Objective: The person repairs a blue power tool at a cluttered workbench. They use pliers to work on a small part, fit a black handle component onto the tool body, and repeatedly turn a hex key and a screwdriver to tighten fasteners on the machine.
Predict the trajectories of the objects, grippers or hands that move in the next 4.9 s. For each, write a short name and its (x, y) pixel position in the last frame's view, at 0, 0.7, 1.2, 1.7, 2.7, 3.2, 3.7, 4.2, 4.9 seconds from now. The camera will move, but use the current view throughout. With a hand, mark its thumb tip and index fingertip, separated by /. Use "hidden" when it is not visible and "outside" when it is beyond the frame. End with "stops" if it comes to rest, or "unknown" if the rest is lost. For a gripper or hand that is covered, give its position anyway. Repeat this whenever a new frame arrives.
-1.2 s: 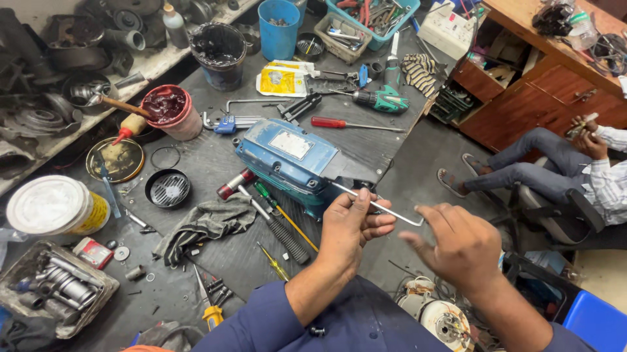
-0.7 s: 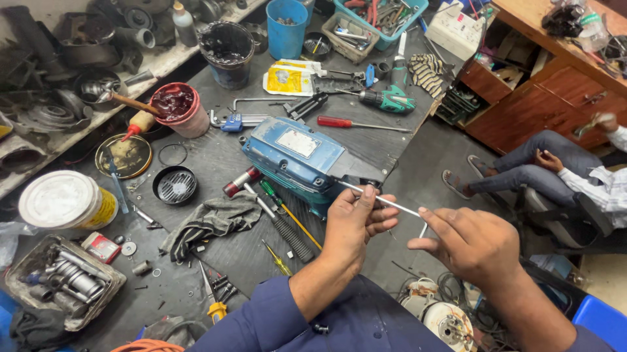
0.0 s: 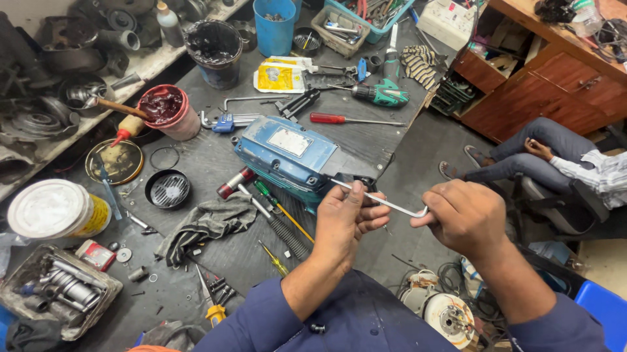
long silver hex key: (382, 201) (375, 191) (374, 192) (391, 192) (413, 191) (412, 168) (438, 221) (454, 201) (435, 203)
small dark bolt: hidden hidden hidden hidden (196, 207) (387, 249) (395, 230) (402, 213) (397, 206)
grey switch with blue wires: hidden hidden hidden (376, 206) (376, 206) (381, 205) (387, 209) (393, 213) (393, 213)
left hand: (355, 187)/(362, 194) (375, 194)/(363, 181) (372, 195)/(366, 181) (187, 220)/(184, 220) (206, 199)/(201, 202) (382, 248)/(380, 247) (411, 211)/(405, 208) (404, 215)/(401, 212) (400, 208)/(395, 203)
right hand: (406, 212)/(429, 198) (411, 196)/(404, 193) (411, 206)/(404, 204) (475, 227)/(458, 230) (428, 198)/(419, 196) (419, 172)/(415, 176) (449, 211)/(437, 209) (466, 198)/(465, 190) (460, 201)/(453, 197)

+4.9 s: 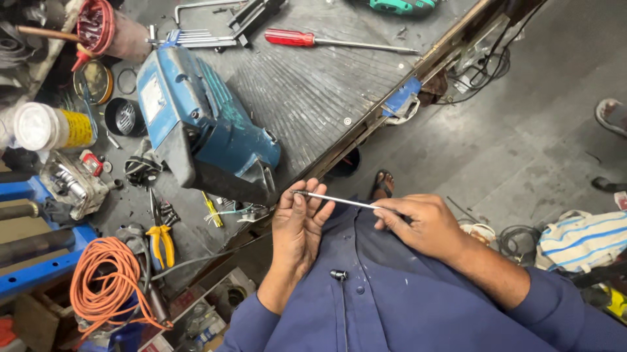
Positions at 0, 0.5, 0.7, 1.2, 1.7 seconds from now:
long silver hex key: (348, 202) (317, 195) (310, 192) (306, 190) (304, 190)
small dark bolt: (299, 192) (272, 176) (268, 172) hidden hidden
left hand: (297, 196)/(302, 186) (279, 194)/(284, 167) (277, 202)/(279, 163) (281, 199)/(279, 163) (289, 196)/(284, 164)
right hand: (380, 213)/(374, 204) (344, 210)/(339, 205) (334, 207)/(330, 196) (331, 204)/(327, 195) (327, 205)/(323, 196)

